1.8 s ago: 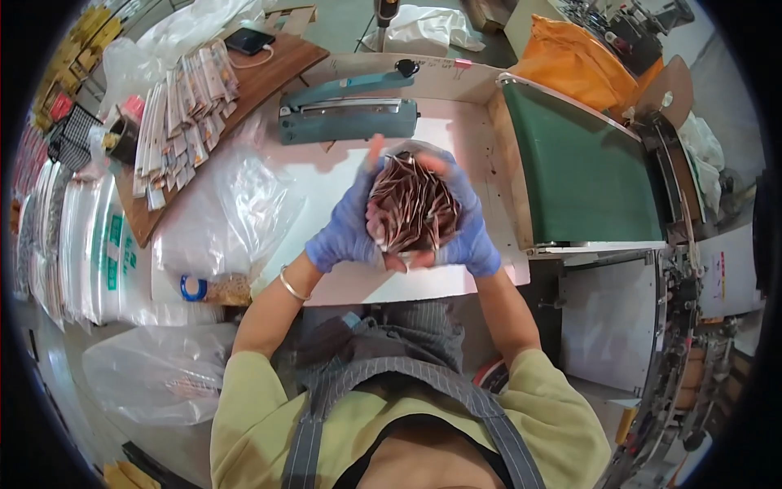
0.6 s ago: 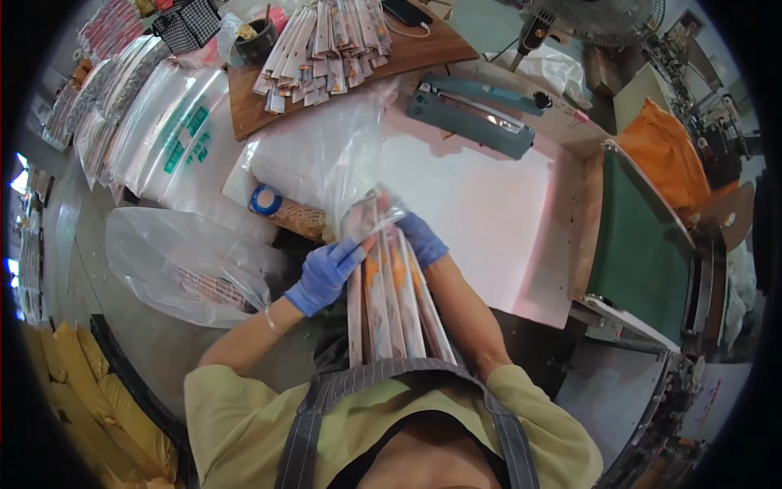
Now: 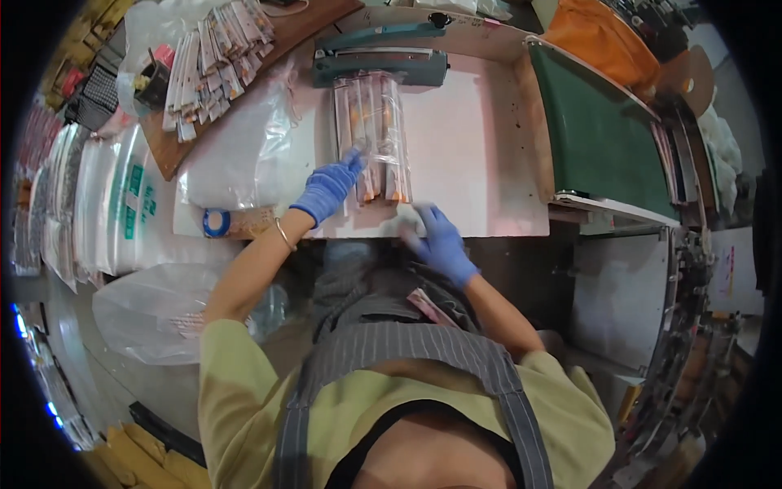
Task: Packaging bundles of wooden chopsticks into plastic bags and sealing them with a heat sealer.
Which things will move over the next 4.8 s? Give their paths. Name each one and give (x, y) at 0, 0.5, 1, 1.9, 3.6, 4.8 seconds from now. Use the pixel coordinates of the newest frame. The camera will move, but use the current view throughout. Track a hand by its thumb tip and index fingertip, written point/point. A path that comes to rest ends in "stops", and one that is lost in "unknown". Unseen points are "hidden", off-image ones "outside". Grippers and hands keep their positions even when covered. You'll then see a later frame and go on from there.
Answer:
bundle of wrapped chopsticks: (373, 138) (372, 138) (377, 145) (365, 87) (345, 159) (347, 155)
small clear plastic bag: (370, 125) (371, 123) (374, 128) (368, 77) (345, 148) (348, 148)
single wrapped chopstick packet: (430, 309) (440, 314) (438, 257) hidden hidden hidden
left hand: (341, 179)/(362, 156) (338, 181)/(362, 150) (353, 186)/(381, 153) (351, 59)/(355, 56) (265, 159)/(259, 161) (293, 126)/(289, 128)
right hand: (413, 227)/(416, 214) (453, 325)/(451, 321) (414, 222)/(412, 228) (399, 73)/(400, 46) (343, 168)/(346, 144) (301, 110)/(299, 113)

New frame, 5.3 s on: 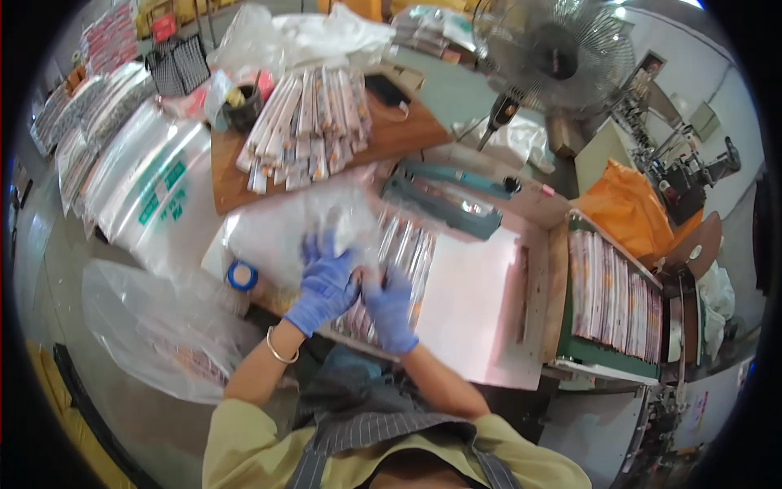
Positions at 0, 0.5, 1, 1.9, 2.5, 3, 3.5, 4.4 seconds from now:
small clear plastic bag: (312, 232) (346, 225) (350, 239) (350, 239) (350, 239) (350, 239) (350, 239) (333, 227)
bundle of wrapped chopsticks: (615, 293) (615, 293) (615, 293) (589, 291) (505, 280) (546, 282) (471, 380) (434, 396)
left hand: (353, 261)/(350, 235) (327, 283)/(338, 251) (475, 299)/(478, 272) (508, 276)/(500, 258) (507, 265)/(491, 254) (489, 313)/(491, 235) (448, 318)/(457, 321) (367, 329)/(358, 311)
right hand: (371, 270)/(378, 279) (393, 236)/(428, 199) (524, 328)/(529, 311) (614, 287)/(618, 291) (512, 260)/(505, 262) (480, 331)/(529, 267) (460, 311)/(449, 293) (432, 301)/(403, 287)

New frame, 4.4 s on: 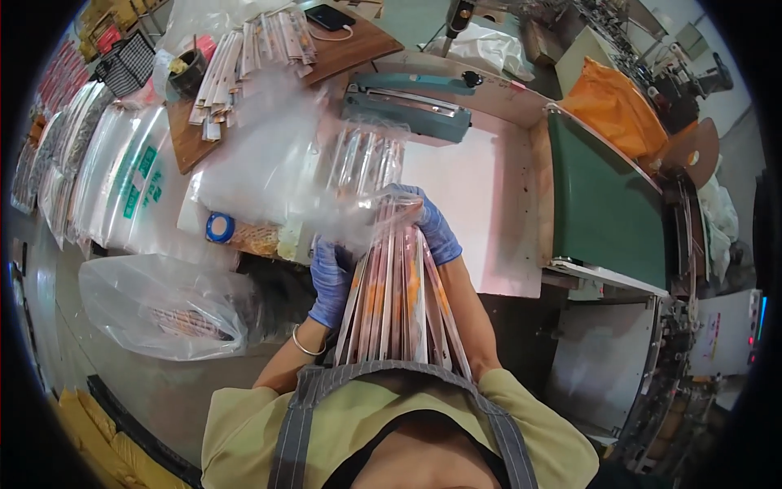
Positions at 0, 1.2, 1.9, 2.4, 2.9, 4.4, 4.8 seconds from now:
small clear plastic bag: (293, 153) (401, 173) (441, 176) (434, 216) (450, 154) (387, 170) (389, 172)
bundle of wrapped chopsticks: (397, 293) (446, 274) (440, 290) (414, 304) (486, 164) (417, 146) (425, 157)
left hand: (347, 249)/(334, 231) (399, 198)/(416, 185) (430, 258)/(442, 259) (383, 285)/(393, 277) (403, 144)/(412, 132) (390, 136)/(392, 145) (382, 138)/(378, 138)
right hand: (399, 201)/(370, 195) (432, 214)/(424, 209) (447, 230)/(474, 195) (431, 274)/(416, 268) (485, 176)/(484, 171) (468, 88)/(467, 87) (462, 96)/(459, 93)

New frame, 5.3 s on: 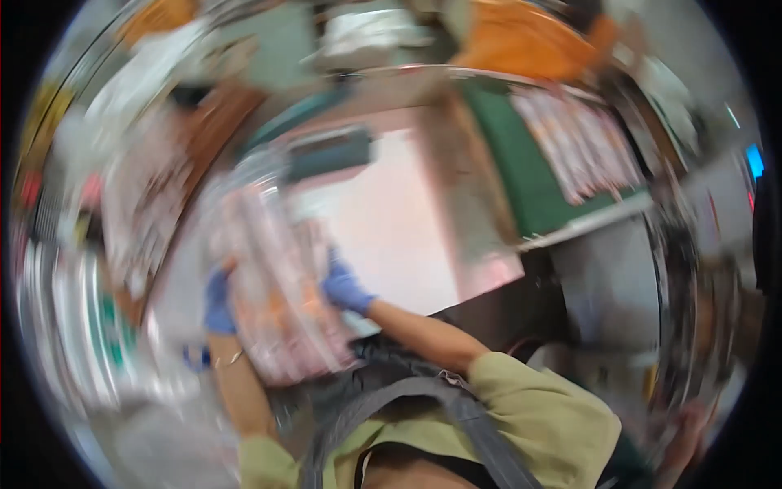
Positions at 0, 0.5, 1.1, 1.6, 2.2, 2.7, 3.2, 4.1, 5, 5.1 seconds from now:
bundle of wrapped chopsticks: (283, 300) (215, 432) (181, 456) (190, 411) hidden hidden hidden hidden hidden hidden
small clear plastic bag: (281, 293) (206, 436) (180, 458) (190, 412) hidden hidden hidden hidden hidden hidden
small clear plastic bag: (266, 269) (240, 323) (181, 438) (198, 404) hidden hidden hidden hidden hidden hidden
bundle of wrapped chopsticks: (271, 281) (251, 336) (181, 438) (198, 404) hidden hidden hidden hidden hidden hidden
large clear plastic sack: (171, 446) (171, 446) (198, 438) (182, 388) hidden hidden hidden (219, 445) stops
paper chopstick sleeve: hidden hidden hidden hidden hidden hidden (555, 129) (403, 281) (401, 285) (418, 294)
paper chopstick sleeve: hidden hidden hidden hidden hidden (665, 123) (603, 127) (453, 296) (427, 318) (439, 325)
bare wooden chopsticks: hidden hidden hidden hidden hidden hidden hidden hidden (523, 242) (489, 265)
bundle of wrapped chopsticks: (574, 141) (574, 141) (574, 141) (574, 141) (537, 150) (457, 174) stops
left hand: (258, 248)/(274, 237) (259, 391)/(218, 356) (164, 463)/(139, 436) (119, 416)/(102, 398) (370, 257)/(354, 226) (416, 196)/(404, 172) (546, 114)/(537, 118) (428, 333)/(425, 326) (411, 341)/(408, 339) (415, 348)/(410, 344)
right hand: (343, 270)/(359, 235) (318, 384)/(308, 355) (223, 439)/(190, 415) (235, 415)/(228, 409) (607, 141)/(607, 140) (659, 120)/(659, 124) (602, 163)/(597, 143) (499, 246)/(490, 239) (529, 182)/(517, 180) (475, 209)/(470, 209)

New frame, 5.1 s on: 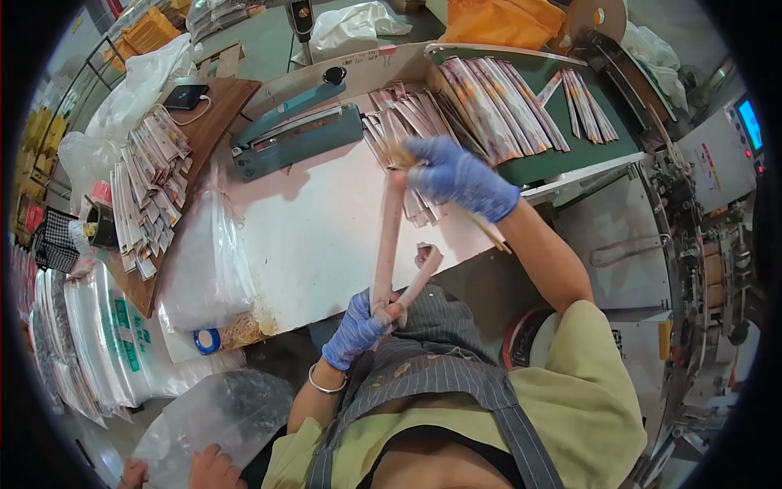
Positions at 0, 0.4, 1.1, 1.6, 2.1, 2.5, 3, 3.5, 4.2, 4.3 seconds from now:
paper chopstick sleeve: (387, 244) (392, 251) (346, 268) (499, 207) (540, 228) (471, 181) (576, 143) hidden hidden hidden
paper chopstick sleeve: (419, 279) (423, 294) (374, 277) (521, 209) (538, 242) (471, 199) (571, 151) hidden hidden hidden
bare wooden chopsticks: (452, 202) (429, 186) (533, 184) (541, 198) (706, 275) hidden hidden hidden hidden hidden
bundle of wrapped chopsticks: (415, 134) (415, 134) (415, 134) (415, 134) (415, 134) (415, 134) (415, 134) (415, 134) (357, 105) (356, 110)
left hand: (397, 305)/(394, 303) (392, 314)/(395, 313) (360, 297)/(360, 292) (485, 251)/(480, 233) (530, 274)/(522, 267) (475, 251)/(462, 255) (533, 216)/(523, 178) (219, 143)/(216, 129) (142, 160)/(139, 163) (133, 168)/(130, 170)
right hand: (425, 148)/(422, 150) (411, 199)/(414, 194) (581, 141)/(570, 151) (578, 164)/(564, 170) (704, 271)/(704, 271) (680, 306)/(705, 302) (586, 147)/(577, 129) outside (456, 130)/(455, 106) (446, 129)/(449, 105)

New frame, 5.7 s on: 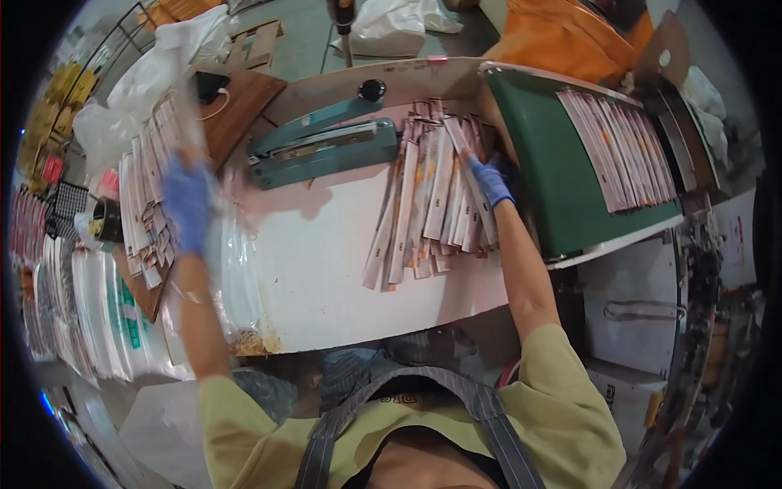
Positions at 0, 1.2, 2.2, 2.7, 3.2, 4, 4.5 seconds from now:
bundle of wrapped chopsticks: (434, 196) (375, 208) (358, 363) (376, 361) (370, 365) (363, 371) (370, 367)
small clear plastic bag: (232, 275) (232, 275) (232, 275) (222, 264) (252, 258) (266, 248) (274, 265)
left hand: (208, 153)/(202, 163) (395, 248)/(341, 156) (338, 341)/(358, 308) (197, 296)/(190, 295) (260, 306)/(257, 311) (296, 310)/(298, 314) (296, 338)/(287, 329)
right hand: (468, 155)/(498, 155) (385, 279)/(412, 151) (328, 308)/(331, 269) (339, 301)/(336, 302) (311, 309)/(319, 316) (303, 309)/(303, 318) (321, 308)/(320, 318)

